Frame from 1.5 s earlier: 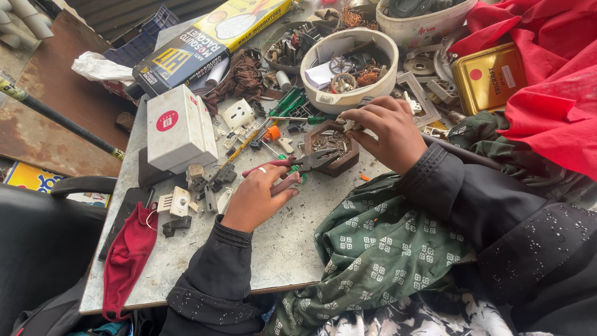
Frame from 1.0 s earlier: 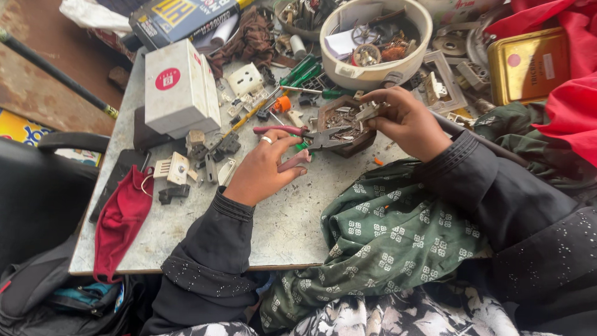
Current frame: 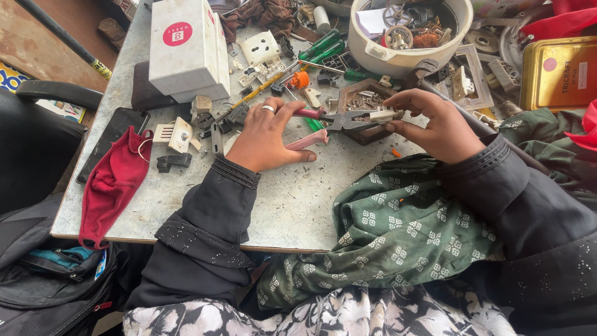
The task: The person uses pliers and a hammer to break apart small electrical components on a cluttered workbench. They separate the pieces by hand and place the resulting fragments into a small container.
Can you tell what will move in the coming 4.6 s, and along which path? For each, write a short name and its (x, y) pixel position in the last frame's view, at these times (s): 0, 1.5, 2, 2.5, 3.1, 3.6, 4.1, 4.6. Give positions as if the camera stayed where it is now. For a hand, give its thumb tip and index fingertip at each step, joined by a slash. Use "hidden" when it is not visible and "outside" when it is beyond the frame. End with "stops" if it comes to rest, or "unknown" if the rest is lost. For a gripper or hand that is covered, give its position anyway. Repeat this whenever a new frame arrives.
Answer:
red and pink handled pliers: (319, 123) (316, 116) (312, 114) (312, 117) (311, 117) (308, 114) (310, 116) (303, 111)
dark claw hammer: (478, 124) (444, 104) (418, 104) (431, 87) (477, 68) (424, 95) (464, 73) (409, 114)
small white electrical component: (384, 116) (374, 104) (370, 105) (373, 105) (378, 109) stops
left hand: (312, 162)/(302, 105) (294, 141)/(299, 97) (292, 137)/(297, 98) (292, 139)/(296, 99) (292, 132)/(296, 106) (289, 130)/(292, 103) (287, 131)/(290, 107) (280, 130)/(283, 99)
right hand: (388, 131)/(386, 105) (438, 125)/(438, 69) (422, 123)/(407, 82) (428, 108)/(419, 66) (468, 92)/(479, 39) (433, 116)/(418, 77) (442, 103)/(426, 66) (414, 128)/(396, 93)

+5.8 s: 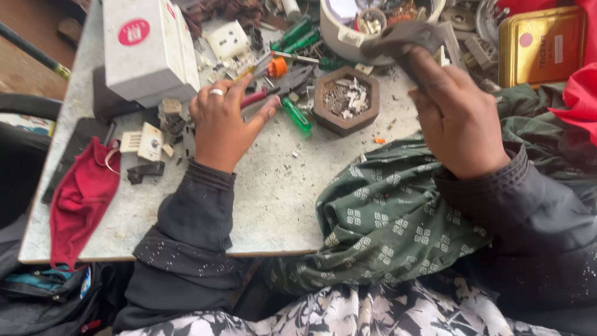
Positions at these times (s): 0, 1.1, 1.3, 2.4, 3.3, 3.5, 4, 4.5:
red and pink handled pliers: (266, 97) (262, 93) (279, 85) (256, 106) stops
dark claw hammer: (423, 75) (415, 96) (414, 67) (412, 80) (399, 86) (399, 86) (407, 93) (387, 108)
left hand: (274, 111)/(247, 77) (276, 110)/(264, 86) (306, 106)/(293, 76) (343, 95)/(355, 87) (345, 104)/(338, 91) (342, 104)/(340, 96) (344, 95)/(323, 44) (378, 148)/(324, 48)
right hand: (403, 95)/(398, 72) (404, 110)/(386, 67) (402, 100)/(399, 55) (396, 103)/(404, 41) (392, 111)/(391, 55) (393, 112)/(390, 60) (397, 111)/(390, 67) (394, 123)/(374, 88)

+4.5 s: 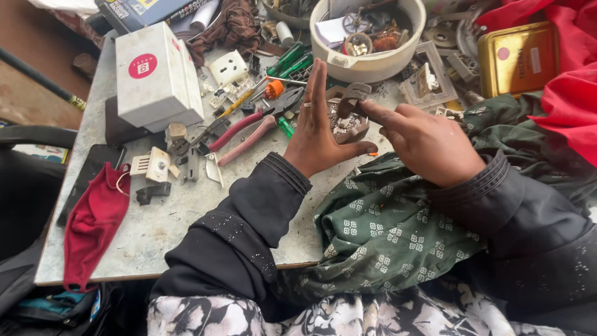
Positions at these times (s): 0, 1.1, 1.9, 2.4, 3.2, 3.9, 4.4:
dark claw hammer: (380, 117) (385, 110) (399, 111) (414, 100) (468, 137) stops
small white electrical component: (347, 122) (347, 122) (347, 122) (350, 120) (378, 130) (374, 123) (373, 122)
left hand: (374, 154)/(319, 64) (371, 148)/(318, 62) (364, 146)/(313, 62) (353, 131)/(344, 119) (368, 133)/(370, 116) (357, 127)/(364, 118) (364, 131)/(365, 113)
right hand: (387, 130)/(367, 99) (388, 128)/(374, 88) (391, 137)/(379, 92) (417, 118)/(410, 88) (372, 151)/(378, 126) (384, 129)/(374, 116) (389, 130)/(378, 116)

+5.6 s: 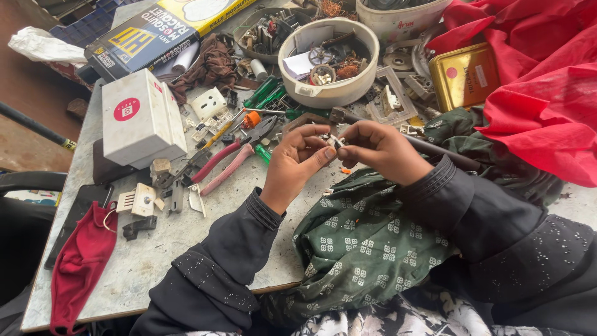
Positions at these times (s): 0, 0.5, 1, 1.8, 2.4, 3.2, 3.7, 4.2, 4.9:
dark claw hammer: (413, 143) (375, 125) (364, 121) (344, 128) (358, 112) (386, 112) (391, 134) (415, 136) (415, 136)
small white electrical component: (336, 142) (320, 137) (310, 136) (310, 136) (310, 136) (319, 135) (311, 138) (326, 145) (330, 142)
left hand: (329, 152)/(329, 133) (315, 144)/(311, 135) (324, 156)/(287, 99) (338, 167)/(272, 98) (340, 171)/(281, 99) (321, 147)/(312, 130) (308, 150)/(309, 129) (322, 152)/(327, 138) (324, 149)/(326, 138)
right hand: (346, 150)/(340, 142) (365, 135)/(365, 108) (364, 135)/(354, 101) (350, 138)/(331, 107) (357, 137)/(338, 103) (391, 126)/(376, 90) (365, 139)/(362, 122) (336, 155)/(339, 144) (333, 150)/(337, 141)

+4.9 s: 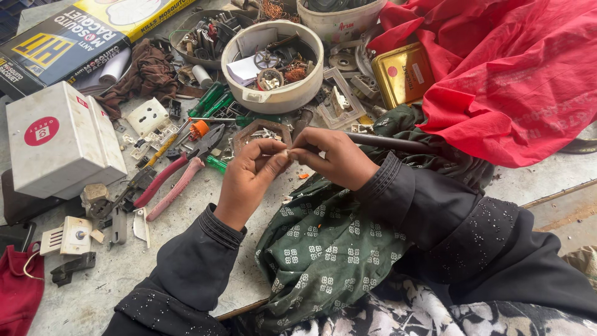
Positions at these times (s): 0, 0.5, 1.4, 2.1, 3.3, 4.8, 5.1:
small white electrical component: (287, 152) (282, 156) (280, 154) (282, 160) (272, 152) (293, 160) (293, 161)
left hand: (282, 159)/(283, 148) (281, 162)/(280, 150) (283, 163)/(280, 148) (285, 169)/(281, 154) (277, 156)/(279, 144) (290, 166)/(286, 157) (290, 167)/(287, 159)
right hand: (291, 160)/(294, 150) (291, 161)/(290, 149) (291, 156)/(293, 155) (291, 163)/(293, 157) (305, 163)/(301, 156) (297, 162)/(297, 156) (298, 161)/(299, 164)

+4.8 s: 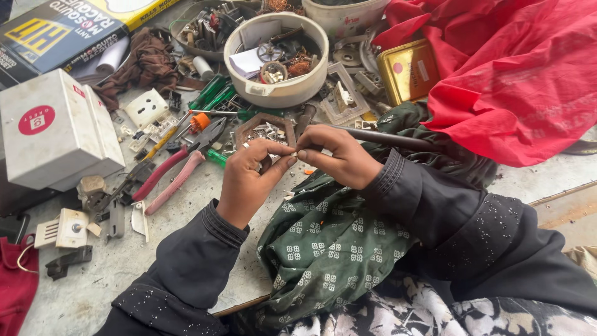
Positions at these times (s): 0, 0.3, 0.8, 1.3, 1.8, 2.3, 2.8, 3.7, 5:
left hand: (293, 161)/(289, 152) (293, 162)/(290, 154) (289, 157)/(289, 153) (286, 155)/(287, 156) (292, 161)/(288, 150) (298, 161)/(292, 151) (297, 163)/(294, 152) (295, 164)/(297, 157) (287, 173)/(289, 173)
right hand: (300, 157)/(300, 151) (301, 157)/(302, 159) (297, 157)/(293, 148) (302, 160)/(302, 151) (298, 157)/(298, 149) (308, 154)/(301, 153) (308, 155)/(301, 156) (302, 168)/(299, 157) outside

